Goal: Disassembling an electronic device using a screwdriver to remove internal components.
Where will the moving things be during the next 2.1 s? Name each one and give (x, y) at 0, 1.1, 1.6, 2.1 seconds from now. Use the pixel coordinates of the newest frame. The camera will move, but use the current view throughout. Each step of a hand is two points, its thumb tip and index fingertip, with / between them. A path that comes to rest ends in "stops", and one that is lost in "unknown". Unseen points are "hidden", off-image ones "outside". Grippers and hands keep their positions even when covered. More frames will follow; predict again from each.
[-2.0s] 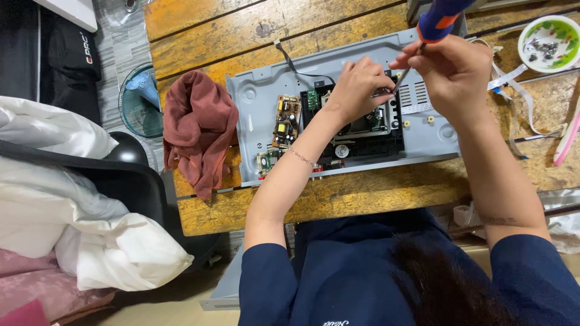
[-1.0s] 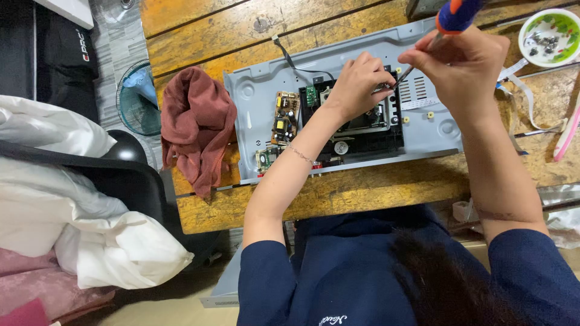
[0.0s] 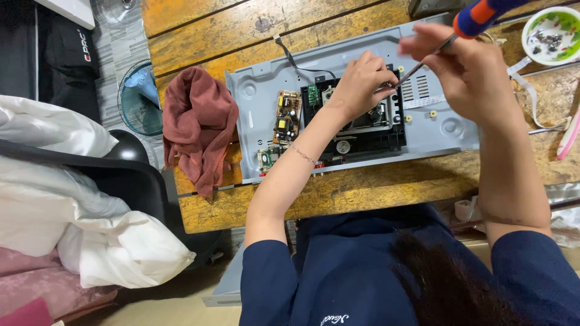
blue and orange screwdriver: (456, 35) (445, 31) (437, 46) (445, 31)
right hand: (426, 60)/(417, 30) (406, 52)/(426, 52) (406, 64)/(400, 59) (412, 49)/(416, 29)

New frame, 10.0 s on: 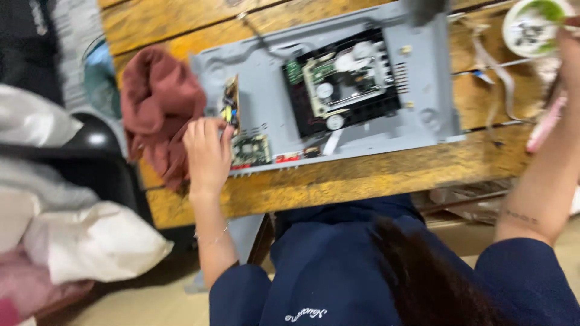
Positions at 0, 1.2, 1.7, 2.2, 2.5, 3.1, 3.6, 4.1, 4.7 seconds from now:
blue and orange screwdriver: hidden hidden hidden (483, 79) (412, 168) (458, 159) (458, 152) (453, 136) (447, 125)
brown power supply circuit board: (231, 102) (231, 116) stops
black disc drive mechanism: (343, 82) (343, 82) (343, 82) (343, 82) (343, 82) (343, 82) (337, 97) stops
left hand: (231, 132)/(225, 127) (266, 133)/(261, 131) (265, 133)/(260, 133) (332, 173)/(328, 165) (373, 236)/(371, 230) (316, 175)/(323, 175) (311, 124)/(309, 121) stops
right hand: (564, 30)/(569, 18) (544, 33)/(544, 27) (531, 28)/(533, 21) (468, 100)/(473, 76) (380, 233)/(373, 229) (398, 199)/(386, 188) (484, 146)/(444, 149) (453, 134)/(416, 142) (440, 125)/(401, 134)

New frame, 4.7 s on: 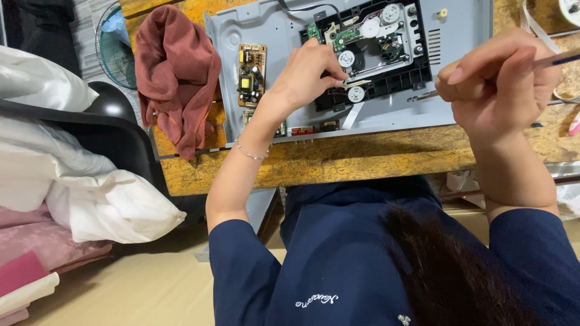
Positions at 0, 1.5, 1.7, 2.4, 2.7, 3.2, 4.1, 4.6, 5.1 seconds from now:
blue and orange screwdriver: (535, 65) outside outside outside (572, 13) outside outside outside (424, 4)
black disc drive mechanism: (368, 54) (360, 48) (359, 45) (360, 42) (361, 43) (350, 48) (379, 36) (373, 51) (367, 53)
right hand: (529, 63)/(464, 84) (512, 44)/(438, 77) (510, 44)/(437, 80) (483, 55)/(423, 85) (466, 55)/(412, 85) (403, 25)/(360, 58) (363, 18)/(340, 48) (366, 21)/(335, 51) (368, 27)/(336, 57)

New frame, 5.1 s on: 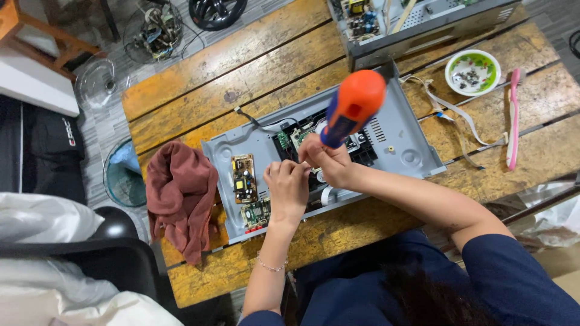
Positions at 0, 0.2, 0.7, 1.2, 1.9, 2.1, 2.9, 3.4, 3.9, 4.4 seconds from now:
blue and orange screwdriver: (341, 125) (346, 125) (357, 125) (356, 125) (370, 129) (366, 129) (355, 126) (370, 127) (360, 132) (359, 133)
black disc drive mechanism: (326, 150) (325, 149) (325, 147) (323, 149) (322, 148) (323, 146) (321, 140) (323, 149) stops
right hand: (312, 141)/(297, 160) (314, 143)/(298, 161) (318, 145)/(303, 163) (317, 145)/(304, 163) (324, 145)/(308, 164) (321, 144)/(306, 162) (316, 142)/(302, 160) (328, 142)/(312, 159) (325, 145)/(317, 157) (325, 143)/(317, 156)

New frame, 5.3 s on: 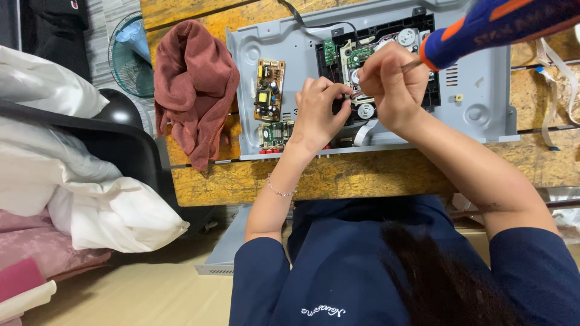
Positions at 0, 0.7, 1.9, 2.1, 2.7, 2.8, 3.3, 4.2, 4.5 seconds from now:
blue and orange screwdriver: (449, 45) (459, 36) outside outside outside outside outside outside outside
black disc drive mechanism: (376, 71) (375, 70) (402, 50) stops
left hand: (348, 103)/(351, 95) (352, 96)/(351, 93) outside outside outside outside outside outside outside
right hand: (390, 61)/(368, 78) (398, 54)/(371, 74) outside outside outside outside outside outside outside

